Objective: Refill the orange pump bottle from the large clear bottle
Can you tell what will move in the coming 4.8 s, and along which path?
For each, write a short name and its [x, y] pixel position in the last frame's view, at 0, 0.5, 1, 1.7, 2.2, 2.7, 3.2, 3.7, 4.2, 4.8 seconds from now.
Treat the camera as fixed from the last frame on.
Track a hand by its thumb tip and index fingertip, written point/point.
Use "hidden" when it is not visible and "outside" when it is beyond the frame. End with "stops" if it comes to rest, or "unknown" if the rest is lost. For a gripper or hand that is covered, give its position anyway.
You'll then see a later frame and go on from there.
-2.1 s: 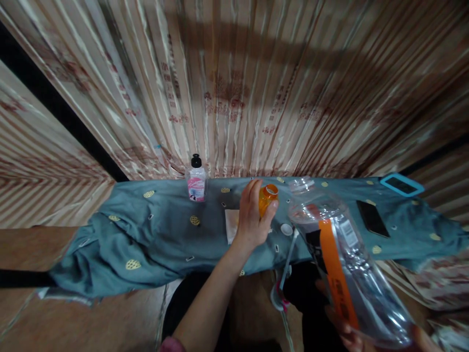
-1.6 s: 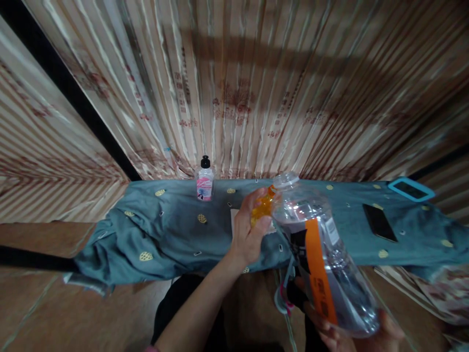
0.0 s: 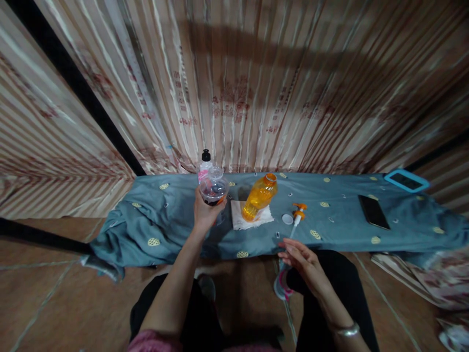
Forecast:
orange pump head with tube: [298, 217] [299, 215] [304, 216] [355, 175] [374, 127] [283, 163] [275, 168] stops
left hand: [225, 201]/[207, 183] [223, 205]/[201, 186] [230, 228]/[211, 208] [268, 211]/[250, 184] [268, 203]/[255, 182] stops
right hand: [288, 247]/[284, 241] [300, 213]/[308, 217] [300, 210]/[301, 215] [355, 180]/[357, 176] [370, 129]/[381, 125] [279, 176]/[279, 165] [270, 184]/[269, 173] stops

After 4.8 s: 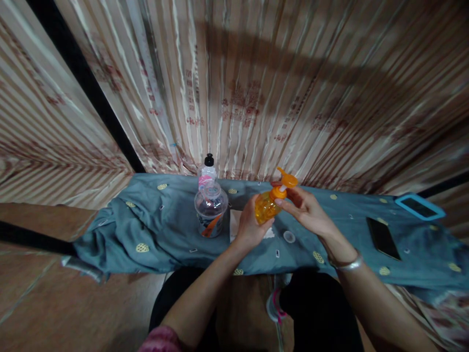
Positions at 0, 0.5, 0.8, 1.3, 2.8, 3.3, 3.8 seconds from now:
right hand: [275, 201]/[274, 187] [275, 202]/[274, 186] [271, 203]/[277, 186] [271, 204]/[276, 188] [271, 198]/[275, 187] [272, 199]/[273, 188] [292, 197]/[284, 189]

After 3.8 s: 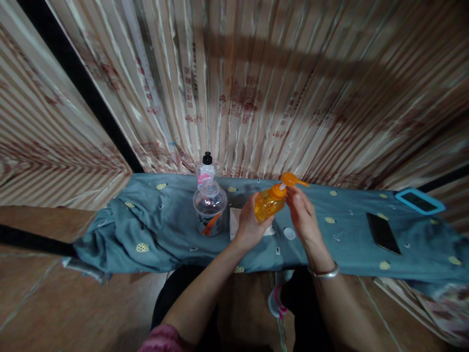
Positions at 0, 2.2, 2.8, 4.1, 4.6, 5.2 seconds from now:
translucent orange bottle: [267, 206] [263, 212] [265, 203] [271, 213] [269, 207] [272, 218]
white paper tissue: [246, 223] [267, 199] [269, 209] [275, 203] [270, 217] [277, 198]
left hand: [272, 217]/[262, 194] [275, 231]/[266, 199] [277, 216]/[262, 196] [273, 221]/[266, 200] [280, 221]/[258, 193] [268, 214]/[261, 197]
right hand: [291, 194]/[283, 186] [265, 198]/[273, 188] [260, 216]/[276, 200] [265, 198]/[277, 191] [260, 215]/[274, 207] [268, 196]/[273, 190]

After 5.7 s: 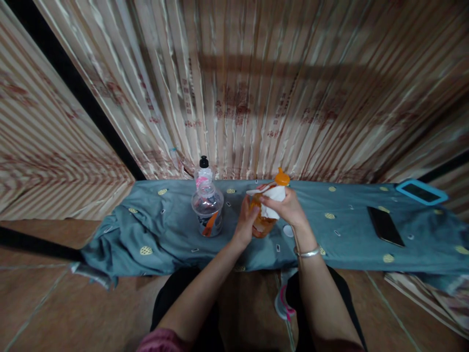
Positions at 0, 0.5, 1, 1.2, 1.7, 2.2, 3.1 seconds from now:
white paper tissue: [272, 200] [272, 217] [278, 214] [276, 209] [276, 220] [270, 216] [278, 205]
left hand: [256, 206]/[255, 193] [254, 209]/[255, 198] [266, 218]/[254, 197] [269, 220]/[253, 197] [263, 212]/[253, 194] unknown
right hand: [259, 199]/[260, 190] [255, 213]/[270, 204] [283, 209]/[283, 193] [275, 205]/[280, 188] [296, 210]/[282, 193] [282, 209]/[276, 196] [270, 196]/[278, 195]

